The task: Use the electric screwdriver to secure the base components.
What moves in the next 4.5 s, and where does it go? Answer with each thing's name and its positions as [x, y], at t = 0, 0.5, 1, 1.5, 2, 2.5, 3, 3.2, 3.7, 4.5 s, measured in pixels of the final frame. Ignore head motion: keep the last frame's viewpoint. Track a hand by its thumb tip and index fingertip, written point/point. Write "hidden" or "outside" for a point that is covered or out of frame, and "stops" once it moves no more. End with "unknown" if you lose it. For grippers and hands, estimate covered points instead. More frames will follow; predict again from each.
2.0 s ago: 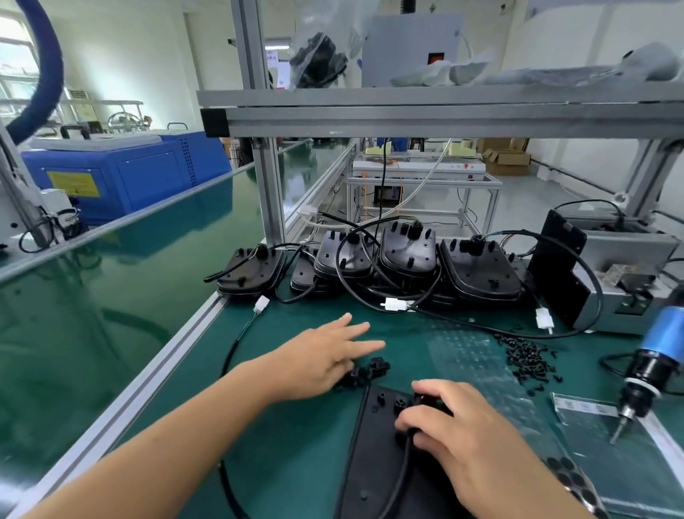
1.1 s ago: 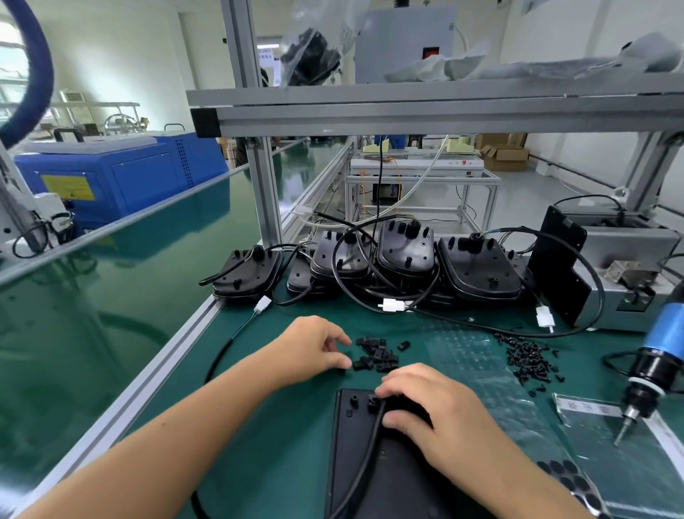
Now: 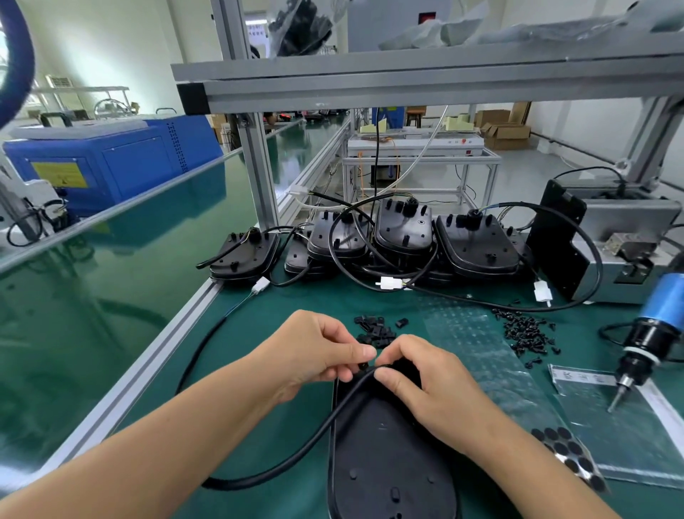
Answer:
blue electric screwdriver: [660, 316] [660, 316] [660, 316] [660, 316] [660, 316] outside [664, 299] outside [644, 193] [565, 166]
small black screw: hidden hidden hidden hidden hidden hidden hidden hidden [476, 344] [444, 355]
left hand: [380, 353]/[361, 356] [387, 353]/[359, 355] [369, 364]/[373, 371] [362, 364]/[376, 370] [506, 335]/[505, 339] [542, 360]/[537, 358] [543, 358]/[541, 353] [550, 326]/[551, 328] [475, 354]/[482, 343] [445, 354]/[446, 336]
right hand: [374, 369]/[376, 367] [373, 369]/[377, 366] [377, 363]/[375, 366] [377, 362]/[369, 362] [592, 305]/[579, 300] [682, 327]/[675, 324] [664, 289]/[640, 314] outside/[641, 272] [659, 187]/[593, 186] [586, 153]/[519, 158]

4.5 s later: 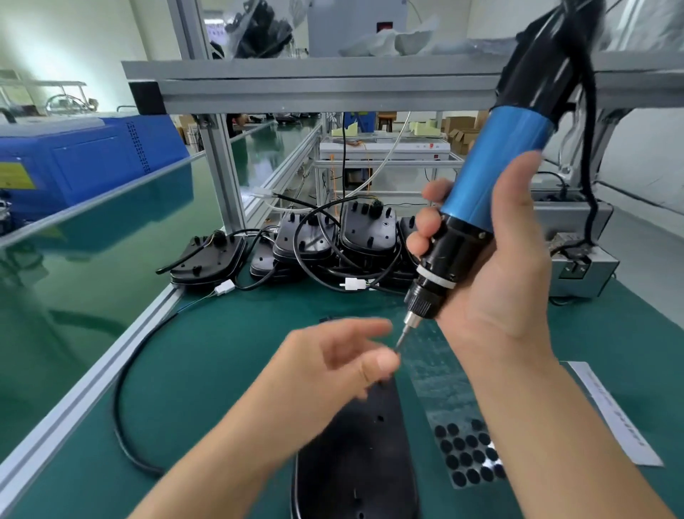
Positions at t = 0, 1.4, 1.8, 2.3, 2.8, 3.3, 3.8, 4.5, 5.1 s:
black plastic base with cable: [355, 449] [369, 437] [367, 431] [362, 434] [362, 434] [366, 439] stops
blue electric screwdriver: [494, 171] [378, 230] [383, 239] [393, 240] [402, 217] [387, 238] [361, 248] [339, 260] [338, 259]
small black screw: [394, 351] [332, 375] [340, 383] [348, 404] [342, 388] [336, 369] [319, 368] hidden hidden
left hand: [394, 350]/[397, 333] [341, 366]/[340, 376] [340, 368]/[342, 376] [339, 335]/[363, 319] [384, 332]/[381, 302] [340, 372]/[340, 376] [342, 367]/[337, 378] [347, 366]/[328, 380] [344, 363]/[330, 383]
right hand: [510, 160]/[455, 163] [408, 207]/[359, 220] [407, 212]/[363, 224] [431, 200]/[369, 223] [401, 172]/[379, 200] [396, 201]/[371, 194] [365, 213]/[348, 212] [328, 235]/[317, 221] [312, 245]/[309, 233]

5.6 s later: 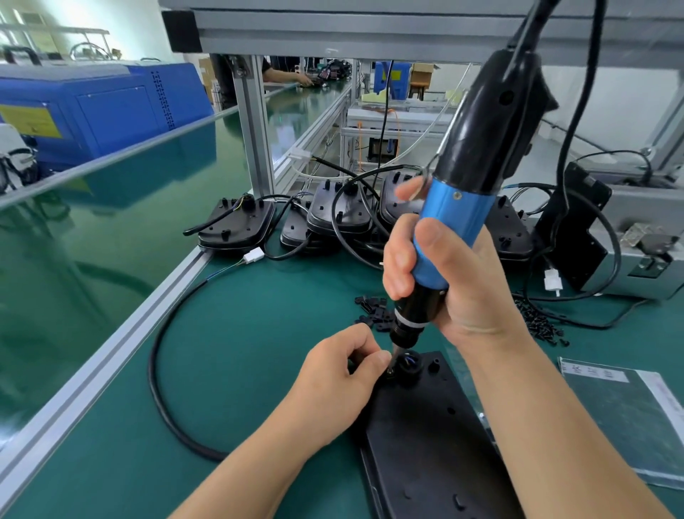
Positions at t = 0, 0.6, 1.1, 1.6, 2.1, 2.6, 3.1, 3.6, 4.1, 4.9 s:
black plastic base with cable: [427, 439] [364, 434] [375, 434] [370, 422] stops
blue electric screwdriver: [451, 230] outside outside outside stops
clear sheet of black round pads: [482, 407] [482, 407] [482, 407] [507, 365] stops
left hand: [386, 348]/[374, 366] [348, 338]/[346, 350] [365, 335]/[368, 345] [564, 471]/[500, 392] [532, 438]/[500, 392] [493, 394]/[503, 394] [491, 392]/[506, 395] [497, 393]/[502, 396] [497, 393]/[517, 397] [495, 389]/[515, 394]
right hand: [410, 213]/[389, 191] [677, 212]/[664, 235] [675, 273]/[663, 277] [579, 364]/[566, 346] [517, 417]/[516, 398] [515, 410]/[534, 411] [514, 411]/[531, 406] [522, 404]/[525, 403] [529, 403]/[539, 397] [530, 397]/[529, 395]

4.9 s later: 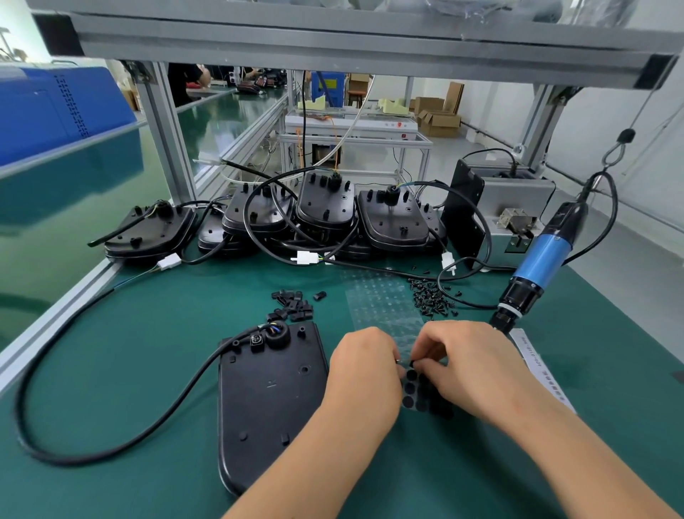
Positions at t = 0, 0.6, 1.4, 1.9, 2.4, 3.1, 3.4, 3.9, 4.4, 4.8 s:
black plastic base with cable: [274, 402] [274, 402] [283, 410] [281, 413] [281, 413] [285, 412] [284, 411] [284, 409] [263, 412] [263, 412]
clear sheet of black round pads: [400, 338] [400, 338] [345, 327] stops
black round adhesive pad: [413, 364] [415, 365] [309, 360] [309, 372] [308, 371] [313, 368] hidden hidden hidden hidden
left hand: [389, 358]/[402, 359] [392, 357]/[401, 363] [234, 321]/[243, 332] [238, 320]/[231, 339] [237, 320]/[233, 339] [235, 320]/[245, 337] [240, 321]/[251, 323] [70, 331]/[65, 326] [255, 296]/[278, 247] [245, 264]/[282, 238]
right hand: [414, 360]/[412, 358] [416, 358]/[418, 364] [306, 355]/[305, 366] [303, 369]/[300, 373] [308, 365]/[303, 375] [304, 362]/[320, 348] [310, 360]/[318, 349] [320, 362]/[329, 362] [302, 320]/[294, 349] [299, 358]/[303, 368]

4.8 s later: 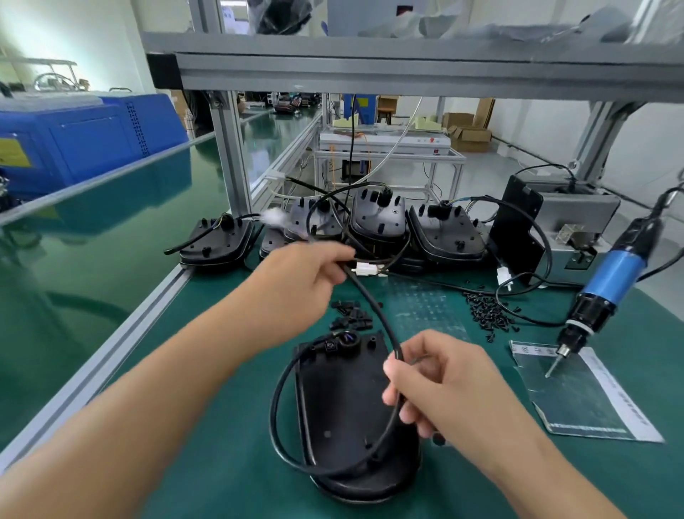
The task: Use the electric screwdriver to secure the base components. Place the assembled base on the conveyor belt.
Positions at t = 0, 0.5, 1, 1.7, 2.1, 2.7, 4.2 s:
black plastic base with cable: [355, 412] [346, 417] [226, 376] outside outside outside outside
black plastic base with cable: [217, 242] [217, 242] [217, 242] [217, 242] [217, 242] [217, 242] [277, 325]
left hand: [327, 272]/[358, 249] [301, 339]/[290, 381] [240, 375]/[220, 334] outside unknown
right hand: [384, 363]/[388, 372] [374, 374]/[390, 359] [283, 331]/[291, 322] [62, 404]/[66, 383] [72, 406]/[65, 395] [219, 352]/[200, 361] [312, 277]/[318, 273]

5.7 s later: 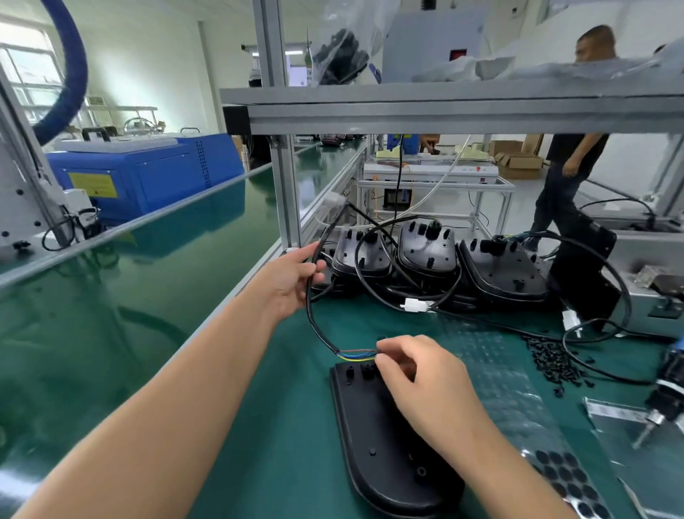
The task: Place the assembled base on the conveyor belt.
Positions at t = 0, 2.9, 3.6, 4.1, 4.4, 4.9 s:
black plastic base with cable: [390, 439] [446, 477] [443, 488] [454, 477] [461, 493] [468, 505]
small black cable clamp: hidden hidden hidden [393, 350] [411, 378] [420, 395]
left hand: [313, 267]/[321, 242] [239, 169]/[246, 189] [352, 329]/[354, 319] [383, 345]/[396, 344] [412, 373]/[411, 371] [428, 385]/[417, 391]
right hand: [379, 352]/[373, 343] [253, 429]/[262, 381] [458, 435]/[441, 431] [450, 380]/[427, 361] [458, 416]/[430, 404] [431, 406]/[436, 406]

